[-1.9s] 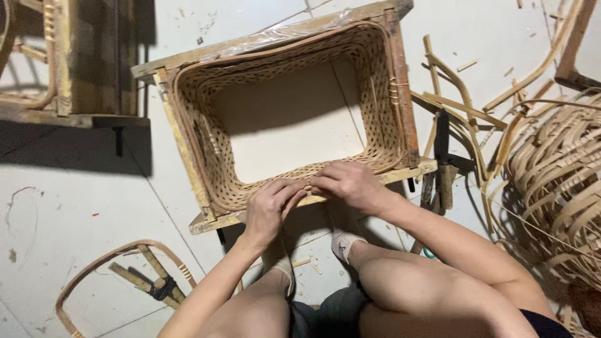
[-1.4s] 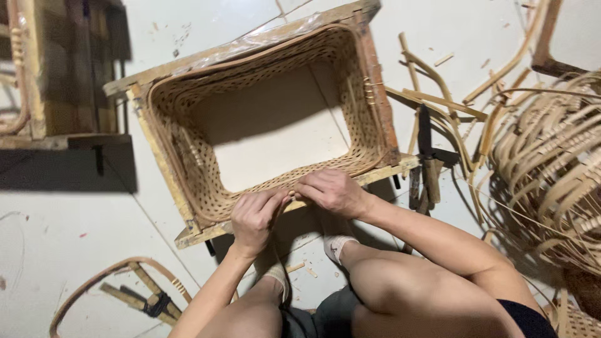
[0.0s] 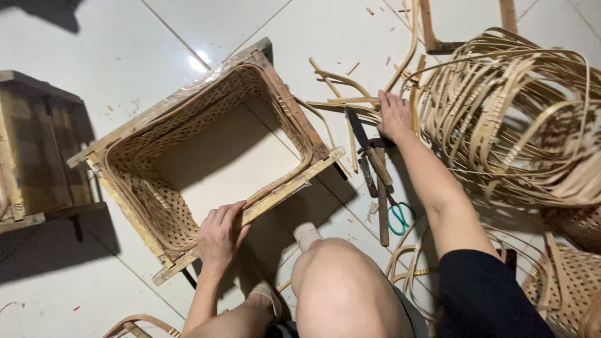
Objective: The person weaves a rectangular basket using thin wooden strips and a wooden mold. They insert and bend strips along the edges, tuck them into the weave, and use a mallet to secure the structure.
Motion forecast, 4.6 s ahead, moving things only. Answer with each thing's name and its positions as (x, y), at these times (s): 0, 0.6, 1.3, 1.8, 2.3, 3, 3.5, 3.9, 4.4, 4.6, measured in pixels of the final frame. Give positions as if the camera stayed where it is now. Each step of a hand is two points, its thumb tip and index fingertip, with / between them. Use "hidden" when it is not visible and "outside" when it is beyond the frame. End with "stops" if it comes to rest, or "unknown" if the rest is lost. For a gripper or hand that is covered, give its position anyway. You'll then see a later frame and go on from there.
long thin bamboo strip: hidden (430, 68) (473, 155) (212, 12) (204, 35) (210, 47) (208, 58) (205, 61) (152, 86) (135, 90)
left hand: (250, 226)/(241, 202) (250, 226)/(243, 202) (260, 207)/(261, 185) (211, 217)/(209, 205) (210, 230)/(200, 220) (228, 237)/(204, 218) (225, 237)/(203, 222) (225, 236)/(203, 226) (222, 240)/(199, 232) (221, 240)/(199, 233)
right hand: (380, 120)/(380, 90) (385, 137)/(399, 132) (355, 168)/(337, 157) (253, 200)/(226, 193) (244, 196)/(217, 207) (230, 207)/(222, 208) (233, 211)/(225, 212) (233, 193)/(226, 191) (275, 61)/(283, 59) (265, 61)/(268, 57)

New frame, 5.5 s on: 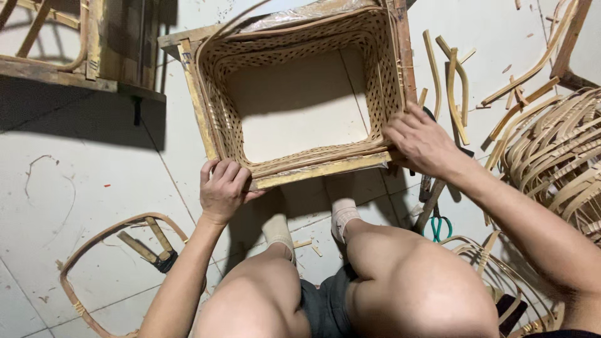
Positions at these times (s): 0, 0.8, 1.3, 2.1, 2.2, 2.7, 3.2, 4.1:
long thin bamboo strip: (258, 5) (290, 4) (283, 18) (292, 27) (301, 28) (303, 37) (305, 69) (301, 60)
left hand: (266, 190)/(244, 173) (270, 194)/(249, 180) (271, 198)/(249, 179) (290, 32)/(301, 21) (292, 32)/(303, 25) (301, 33)/(303, 37) (302, 70)/(309, 67) (293, 59)/(300, 60)
right hand: (398, 154)/(386, 128) (392, 156)/(384, 135) (291, 15)/(287, 12) (377, 53)/(396, 33) (389, 77)/(404, 64) (404, 72)/(398, 63) (396, 71)/(395, 61) (385, 61)/(397, 37)

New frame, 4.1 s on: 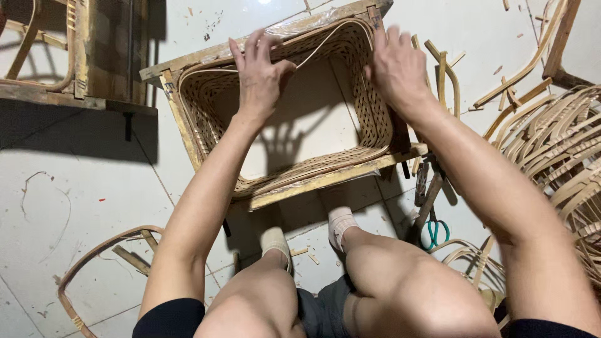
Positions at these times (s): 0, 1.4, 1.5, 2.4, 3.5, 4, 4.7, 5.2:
long thin bamboo strip: (291, 69) (291, 60) (292, 62) (294, 58) (284, 67) (284, 65) (286, 77) (288, 82)
left hand: (282, 69)/(290, 69) (277, 56)/(283, 64) (276, 57)/(282, 63) (283, 55)/(285, 59) (197, 137)/(183, 127) (266, 88)/(276, 51) (295, 83)/(300, 73) (301, 88)/(306, 78)
right hand: (375, 67)/(385, 43) (376, 137)/(377, 103) (387, 167)/(378, 140) (392, 144)/(399, 112) (273, 70)/(267, 63) (286, 82)/(284, 70) (201, 126)/(206, 113) (207, 124)/(209, 115)

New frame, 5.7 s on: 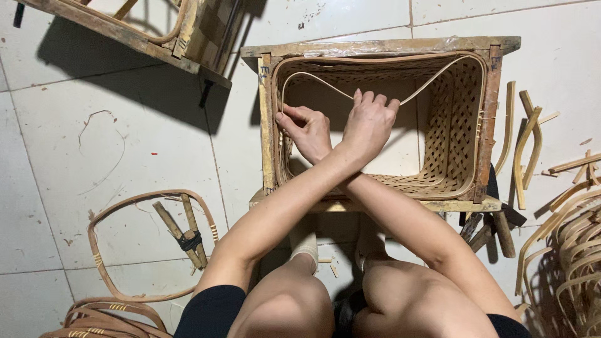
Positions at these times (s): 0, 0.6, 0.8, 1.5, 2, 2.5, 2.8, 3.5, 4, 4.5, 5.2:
long thin bamboo strip: (374, 103) (379, 82) (383, 84) (379, 83) (381, 83) (386, 74) (384, 68) stops
dark-bladed knife with wooden handle: (496, 207) (496, 207) (496, 207) (496, 207) (496, 207) (496, 207) (496, 207) (483, 217) (503, 202) (491, 192) (515, 181)
left hand: (382, 110)/(391, 102) (374, 78)/(378, 77) (390, 85)/(395, 44) (400, 85)/(382, 38) (400, 84)/(378, 41) (400, 80)/(381, 44) (397, 79)/(376, 47) (448, 94)/(432, 97) (469, 95)/(434, 98) (475, 95)/(437, 97) (480, 98)/(441, 101)
right hand: (279, 115)/(281, 106) (307, 149)/(306, 136) (339, 192)/(343, 177) (335, 204)/(345, 195) (336, 201)/(349, 193) (334, 195)/(346, 185) (332, 195)/(344, 186) (461, 196)/(474, 189) (485, 184)/(496, 180) (478, 142)/(480, 148) (479, 135)/(476, 151)

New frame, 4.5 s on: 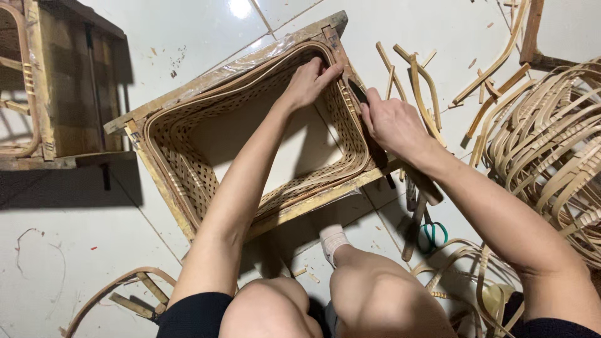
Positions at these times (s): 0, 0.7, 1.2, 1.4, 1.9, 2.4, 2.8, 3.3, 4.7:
dark-bladed knife with wooden handle: (393, 141) (406, 122) (417, 180) (412, 191) (422, 180) (422, 176) (346, 170) (129, 76) (413, 123)
left hand: (347, 63)/(324, 77) (349, 64)/(327, 79) (354, 94)/(330, 76) (364, 122)/(329, 77) (361, 120)/(330, 76) (357, 133)/(331, 88) (227, 194)/(201, 181) (218, 183)/(193, 176) (197, 154)/(192, 156)
right hand: (364, 102)/(372, 106) (363, 96)/(370, 110) (382, 139)/(390, 142) (380, 147)/(387, 148) (380, 145)/(386, 154) (390, 138)/(389, 136) (336, 134)/(336, 134) (210, 122)/(189, 138) (409, 97)/(420, 107)

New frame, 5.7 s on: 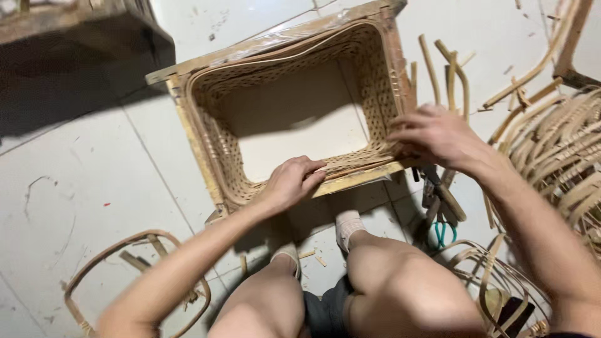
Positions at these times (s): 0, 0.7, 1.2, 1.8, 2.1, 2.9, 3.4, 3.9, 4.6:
long thin bamboo strip: (286, 58) (286, 58) (286, 58) (286, 58) (286, 58) (286, 58) (286, 51) (288, 53) (276, 46)
left hand: (322, 175)/(321, 166) (331, 171)/(326, 165) (276, 182)/(261, 157) (243, 173)/(235, 178) (245, 181)/(238, 176) (221, 130)/(180, 108) (205, 81)/(194, 76) (205, 81)/(196, 77) (284, 169)/(304, 152)
right hand: (414, 136)/(397, 133) (402, 124)/(413, 131) (409, 140)/(395, 124) (308, 168)/(306, 164) (310, 169)/(307, 165) (373, 140)/(367, 130) (303, 59)/(298, 44) (300, 50)/(293, 46) (402, 168)/(405, 154)

